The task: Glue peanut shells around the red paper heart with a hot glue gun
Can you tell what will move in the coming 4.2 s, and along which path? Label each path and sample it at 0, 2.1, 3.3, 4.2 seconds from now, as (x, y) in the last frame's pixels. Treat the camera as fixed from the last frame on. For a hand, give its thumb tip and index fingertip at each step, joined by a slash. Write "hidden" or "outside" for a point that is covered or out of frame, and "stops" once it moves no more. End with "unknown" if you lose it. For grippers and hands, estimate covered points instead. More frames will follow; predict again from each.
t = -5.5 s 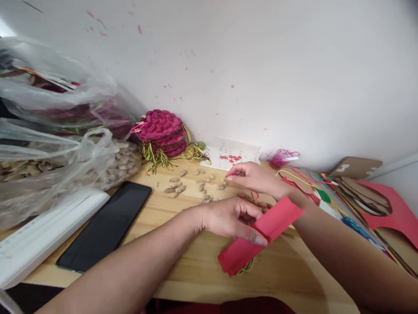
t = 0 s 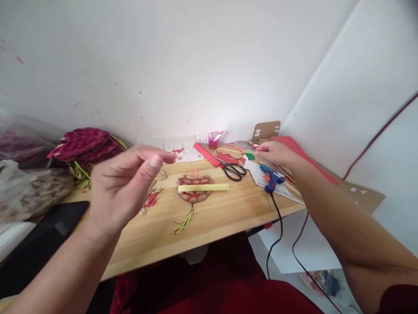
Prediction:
green and white paper cutout: (250, 157) (253, 150) (174, 170) (175, 174)
right hand: (254, 153)/(256, 155) (255, 152)/(258, 150) (177, 169)/(184, 176) (178, 172)/(185, 179)

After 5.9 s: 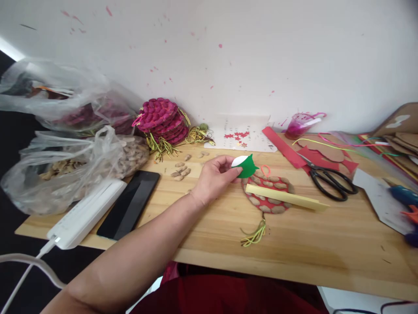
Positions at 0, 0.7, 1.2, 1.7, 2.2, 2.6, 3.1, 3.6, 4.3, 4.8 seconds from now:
green and white paper cutout: (244, 166) (241, 162) (242, 163) (232, 153) (227, 149) (228, 151) (229, 152) (228, 152) (229, 153) (229, 156)
small red paper flower: hidden hidden hidden hidden hidden hidden hidden (242, 138) (244, 135) (234, 153)
left hand: (246, 169)/(241, 165) (240, 166)/(239, 159) (241, 167)/(241, 161) (235, 157)/(231, 152) (230, 151)/(224, 147) (231, 153)/(226, 150) (231, 154)/(227, 150) (231, 153)/(226, 149) (232, 155)/(226, 150) (232, 157)/(229, 151)

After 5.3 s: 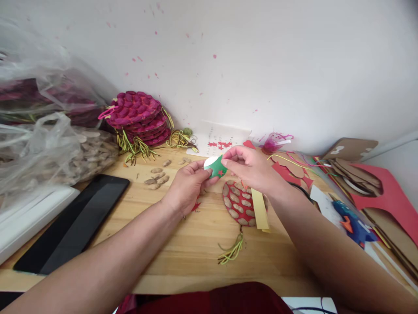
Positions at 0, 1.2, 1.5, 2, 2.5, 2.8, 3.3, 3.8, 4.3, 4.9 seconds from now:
green and white paper cutout: (216, 167) (222, 173) (221, 175) (234, 192) (262, 270) (260, 270) (232, 180) stops
folded yellow paper strip: (260, 208) (260, 208) (260, 208) (260, 208) (251, 205) (249, 209) (264, 222) stops
small red paper flower: (221, 173) hidden hidden (233, 195) (255, 267) (254, 267) (231, 182) hidden hidden (232, 189)
left hand: (214, 170)/(215, 163) (223, 177)/(224, 168) (226, 178)/(224, 169) (238, 196)/(238, 185) (258, 271)/(278, 263) (256, 269)/(274, 261) (236, 184)/(232, 172) (237, 187)/(232, 174) (242, 195)/(236, 179) (239, 192)/(234, 175)
right hand: (222, 161)/(224, 161) (220, 175)/(225, 174) (220, 178)/(226, 175) (234, 162)/(237, 171) (234, 173)/(233, 172) (227, 183)/(228, 184) (249, 167)/(243, 167) (233, 182)/(236, 188) (231, 188)/(237, 190) (235, 184)/(240, 191)

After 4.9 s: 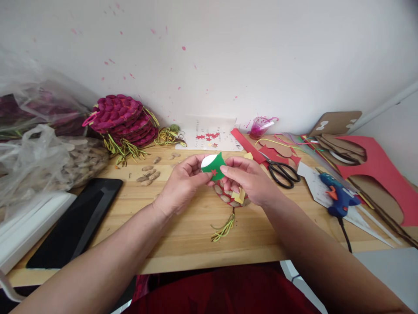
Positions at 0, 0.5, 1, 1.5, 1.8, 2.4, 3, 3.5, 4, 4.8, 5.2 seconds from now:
green and white paper cutout: (214, 167) (216, 167) (216, 166) (214, 163) (216, 159) (220, 154) (217, 172) (218, 161) (220, 160) (219, 167) (218, 165)
small red paper flower: (214, 173) (215, 174) (214, 172) (213, 169) (211, 168) (208, 162) (208, 163) (207, 158) (202, 156) (213, 165) (209, 162)
left hand: (220, 174)/(216, 161) (221, 177)/(218, 163) (222, 174)/(216, 161) (216, 170)/(207, 148) (216, 167)/(209, 153) (211, 162)/(205, 152) (210, 163)/(206, 155) (206, 158)/(203, 155) (205, 155)/(201, 150) (213, 165)/(210, 160) (212, 164)/(207, 157)
right hand: (216, 168)/(223, 174) (215, 173)/(220, 175) (214, 168)/(223, 174) (217, 164)/(225, 169) (218, 164)/(228, 167) (225, 161)/(229, 162) (233, 168)/(223, 165) (226, 163)/(230, 163) (239, 167)/(230, 169) (220, 167)/(223, 164) (221, 164)/(225, 161)

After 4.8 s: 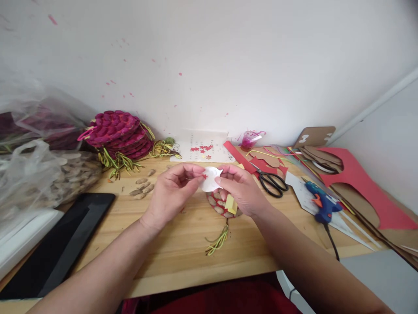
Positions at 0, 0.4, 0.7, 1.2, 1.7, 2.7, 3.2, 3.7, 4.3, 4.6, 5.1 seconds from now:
green and white paper cutout: (211, 179) (210, 177) (216, 176) (219, 183) (222, 187) (230, 194) (226, 191) stops
small red paper flower: (205, 177) (201, 175) (203, 180) (212, 188) (217, 191) (225, 198) hidden hidden hidden hidden hidden
blue hot glue gun: (323, 203) (323, 203) (323, 203) (323, 203) (326, 205) (348, 207) (283, 208) (279, 207) (276, 206) stops
left hand: (205, 177)/(202, 172) (204, 176)/(200, 169) (207, 180)/(201, 172) (216, 190)/(209, 184) (215, 192)/(212, 190) (217, 200)/(220, 200) (211, 201)/(220, 205) (212, 203)/(222, 210) stops
right hand: (212, 179)/(214, 175) (213, 176)/(216, 173) (220, 176)/(224, 172) (221, 184)/(226, 179) (321, 206)/(333, 218) (336, 214)/(316, 209) (268, 221)/(283, 249) (265, 219)/(275, 239) (264, 220)/(267, 229) (263, 221)/(261, 214) (264, 219)/(269, 231)

